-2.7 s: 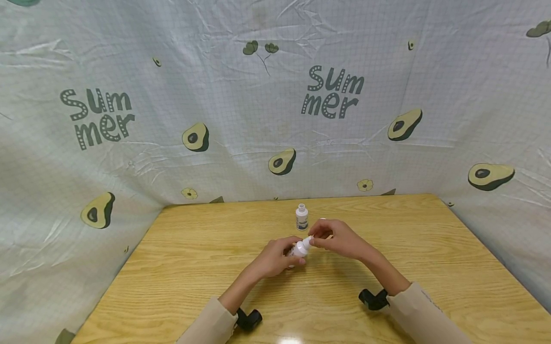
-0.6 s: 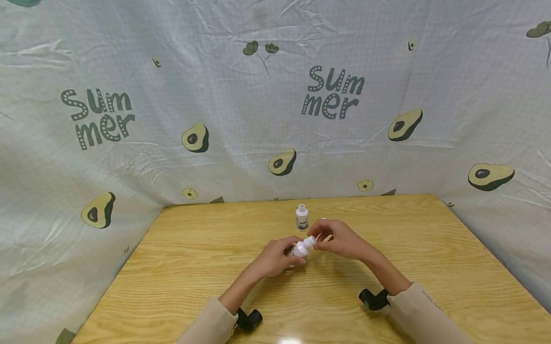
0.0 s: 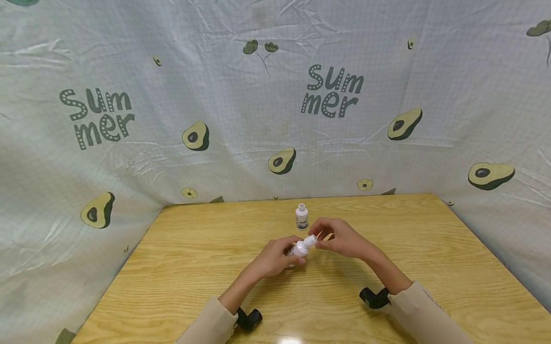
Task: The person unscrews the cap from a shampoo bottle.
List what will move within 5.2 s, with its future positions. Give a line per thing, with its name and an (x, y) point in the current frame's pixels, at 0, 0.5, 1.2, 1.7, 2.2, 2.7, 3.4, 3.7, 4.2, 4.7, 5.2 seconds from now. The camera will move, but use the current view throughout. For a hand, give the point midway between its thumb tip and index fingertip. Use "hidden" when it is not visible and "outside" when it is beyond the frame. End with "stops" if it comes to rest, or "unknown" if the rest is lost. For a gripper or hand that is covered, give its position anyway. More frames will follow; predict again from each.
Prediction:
small white shampoo bottle: (298, 250) (298, 251) (297, 250) (286, 242) (268, 226) (253, 220) stops
white bottle cap: (310, 241) (312, 240) (326, 228) (333, 221) (332, 222) (331, 224) (328, 224) (316, 225) (284, 221) (271, 223) (271, 225)
left hand: (303, 253) (302, 252) (301, 252) (289, 242) (270, 223) (253, 215) stops
right hand: (308, 241) (310, 240) (323, 228) (331, 222) (330, 223) (329, 225) (326, 224) (313, 224) (280, 221) (266, 223) (267, 225)

